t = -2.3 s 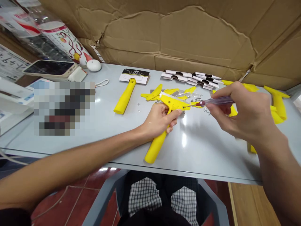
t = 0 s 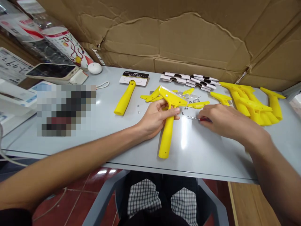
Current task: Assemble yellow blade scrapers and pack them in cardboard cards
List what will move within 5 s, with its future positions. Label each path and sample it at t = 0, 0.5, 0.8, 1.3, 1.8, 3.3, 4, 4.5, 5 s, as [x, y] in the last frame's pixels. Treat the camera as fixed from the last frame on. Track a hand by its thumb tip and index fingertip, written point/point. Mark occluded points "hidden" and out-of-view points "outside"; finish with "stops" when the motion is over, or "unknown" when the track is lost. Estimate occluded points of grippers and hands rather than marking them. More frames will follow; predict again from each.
yellow blade scraper: [168, 122] [165, 123] [165, 117] [169, 118] [169, 120] [169, 117] [169, 118] [169, 119] [170, 123]
clear-handled screwdriver with red collar: [198, 119] [199, 117] [199, 117] [200, 123] [201, 130] [205, 106] hidden hidden hidden
left hand: [184, 110]/[177, 104] [174, 100]/[173, 103] [172, 93]/[170, 96] [178, 103]/[178, 101] [182, 105]/[180, 103] [179, 104]/[178, 100] [180, 104]/[179, 101] [181, 105]/[180, 102] [184, 110]/[182, 108]
right hand: [203, 120]/[201, 123] [201, 120]/[197, 117] [201, 120]/[197, 117] [196, 113]/[192, 113] [189, 108]/[189, 111] [204, 106]/[208, 111] [194, 106]/[193, 108] [193, 102]/[191, 105] [187, 101]/[187, 103]

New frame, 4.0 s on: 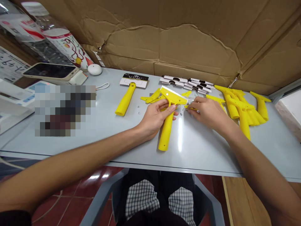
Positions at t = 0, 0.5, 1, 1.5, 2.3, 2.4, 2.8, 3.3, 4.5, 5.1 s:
left hand: [179, 106]/[177, 103] [180, 107]/[178, 104] [182, 111]/[181, 109] [185, 111]/[181, 109] [184, 112]/[182, 108] [184, 112]/[182, 108] [183, 109]/[184, 107] [179, 116]/[168, 90] [176, 111]/[183, 97] [182, 110]/[181, 99]
right hand: [191, 108]/[190, 109] [190, 104]/[189, 107] [185, 102]/[185, 104] [182, 105]/[181, 106] [182, 105]/[187, 99] [182, 106]/[187, 99] [187, 101]/[187, 98] [184, 103]/[184, 99] [192, 96]/[187, 97] [187, 106]/[192, 102]

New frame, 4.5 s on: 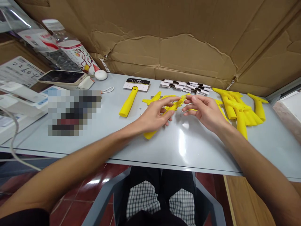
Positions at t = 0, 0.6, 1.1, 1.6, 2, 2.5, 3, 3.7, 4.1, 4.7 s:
yellow blade scraper: [165, 117] [168, 118] [166, 117] [166, 118] [166, 119] [166, 119] [166, 119] [170, 126] stops
left hand: [175, 112]/[181, 99] [180, 111]/[180, 101] [176, 106]/[172, 99] [177, 107]/[173, 101] [179, 109]/[173, 102] [178, 109]/[174, 101] [179, 109]/[173, 102] [183, 121]/[180, 113] stops
right hand: [188, 97]/[185, 98] [185, 107]/[190, 103] [194, 105]/[192, 106] [185, 114]/[181, 116] [185, 115]/[181, 118] [191, 113]/[184, 114] [186, 117]/[180, 121] [186, 109]/[188, 110] [184, 110]/[189, 107] [185, 110]/[187, 105]

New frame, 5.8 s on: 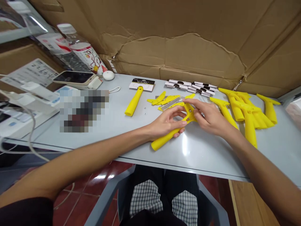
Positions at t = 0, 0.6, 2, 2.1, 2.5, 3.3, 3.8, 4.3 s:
yellow blade scraper: [174, 129] [174, 129] [171, 119] stops
clear-handled screwdriver with red collar: hidden hidden hidden hidden [208, 108] [198, 103] stops
left hand: [192, 123]/[188, 115] [191, 122]/[187, 114] [185, 113]/[179, 104] [184, 112]/[178, 103] [183, 110]/[176, 102] stops
right hand: [196, 112]/[181, 102] [191, 112]/[180, 103] [197, 110]/[200, 110] [199, 108]/[202, 108] [209, 114]/[212, 110] [207, 107]/[200, 105] stops

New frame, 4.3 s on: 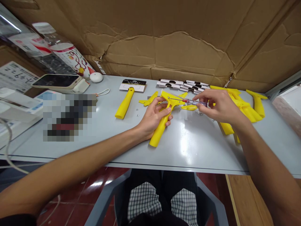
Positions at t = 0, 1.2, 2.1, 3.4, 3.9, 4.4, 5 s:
right hand: [199, 105]/[192, 103] [193, 101]/[193, 101] [195, 103]/[198, 99] [196, 101]/[192, 104] [189, 106]/[193, 105] [196, 105]/[198, 100] [194, 99]/[203, 104]

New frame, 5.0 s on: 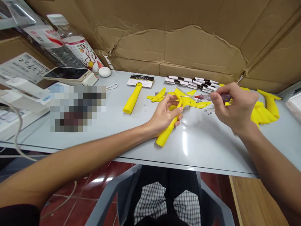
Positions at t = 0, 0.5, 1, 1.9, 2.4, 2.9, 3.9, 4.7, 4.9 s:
right hand: [209, 93]/[217, 99] [208, 101]/[211, 97] [214, 93]/[221, 105] [211, 96]/[208, 98] [212, 95]/[208, 100] [200, 103]/[205, 102] [205, 101]/[207, 99] [204, 101]/[207, 100] [203, 99]/[210, 100]

